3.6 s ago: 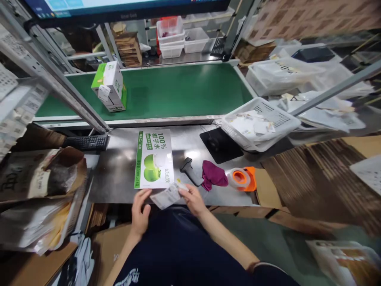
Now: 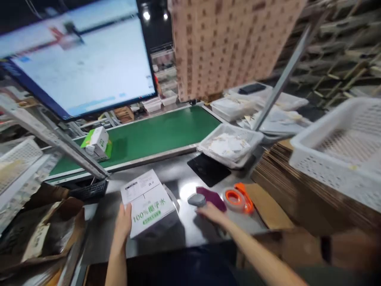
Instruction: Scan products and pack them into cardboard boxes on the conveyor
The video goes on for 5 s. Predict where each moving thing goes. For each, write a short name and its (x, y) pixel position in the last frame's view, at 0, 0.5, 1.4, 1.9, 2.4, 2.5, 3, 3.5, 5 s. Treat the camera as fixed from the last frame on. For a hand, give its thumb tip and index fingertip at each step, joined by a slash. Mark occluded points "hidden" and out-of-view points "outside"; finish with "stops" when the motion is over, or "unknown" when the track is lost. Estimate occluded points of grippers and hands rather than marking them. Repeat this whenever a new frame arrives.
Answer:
gray barcode scanner: (181, 202) (180, 210) stops

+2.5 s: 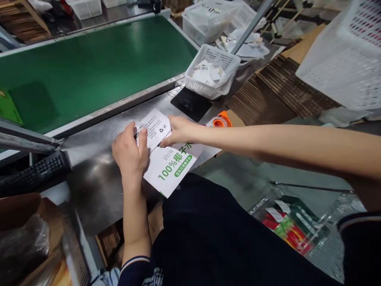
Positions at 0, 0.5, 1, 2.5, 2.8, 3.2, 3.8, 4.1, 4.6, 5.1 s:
white and green coconut water carton: (166, 154) (163, 154) (159, 153) (159, 151) (158, 152) (160, 152) (164, 150) (176, 158) (190, 169) (174, 168)
left hand: (141, 127)/(134, 123) (157, 140)/(138, 119) (160, 135)/(149, 114) (128, 173)/(148, 152) (139, 168)/(148, 149) (138, 170)/(148, 150) (143, 176)/(150, 151) (149, 168)/(162, 155) (152, 190)/(151, 206) (186, 185)/(137, 170)
right hand: (158, 144)/(164, 129) (163, 140)/(166, 123) (169, 141)/(167, 136) (164, 167)/(163, 151) (152, 165)/(154, 152) (153, 162)/(157, 158) (149, 198)/(158, 177) (204, 221)/(197, 210) (225, 197)/(212, 194) (188, 161)/(179, 160)

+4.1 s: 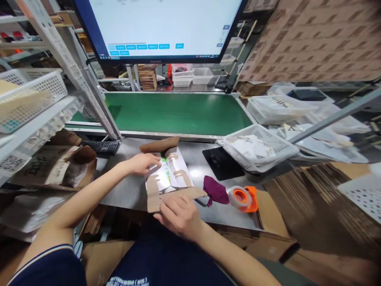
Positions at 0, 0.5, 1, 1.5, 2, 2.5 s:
white and green coconut water carton: (168, 176) (169, 181) (164, 182) (164, 176) (165, 184) (164, 179)
left hand: (151, 172)/(163, 171) (144, 170)/(138, 179) (164, 200)/(145, 166) (163, 204)/(157, 176) (162, 187)/(157, 173) (166, 170)/(158, 174)
right hand: (156, 216)/(158, 214) (178, 214)/(172, 207) (175, 185)/(171, 180) (192, 174)/(192, 179) (194, 182)/(190, 174) (194, 186)/(192, 173)

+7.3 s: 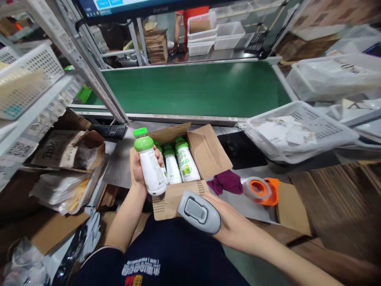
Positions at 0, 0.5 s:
white bottle with green cap: (149, 162) (157, 158)
left hand: (136, 149)/(153, 149) (149, 148)/(156, 147)
right hand: (203, 222)/(199, 215) (207, 221)/(189, 197)

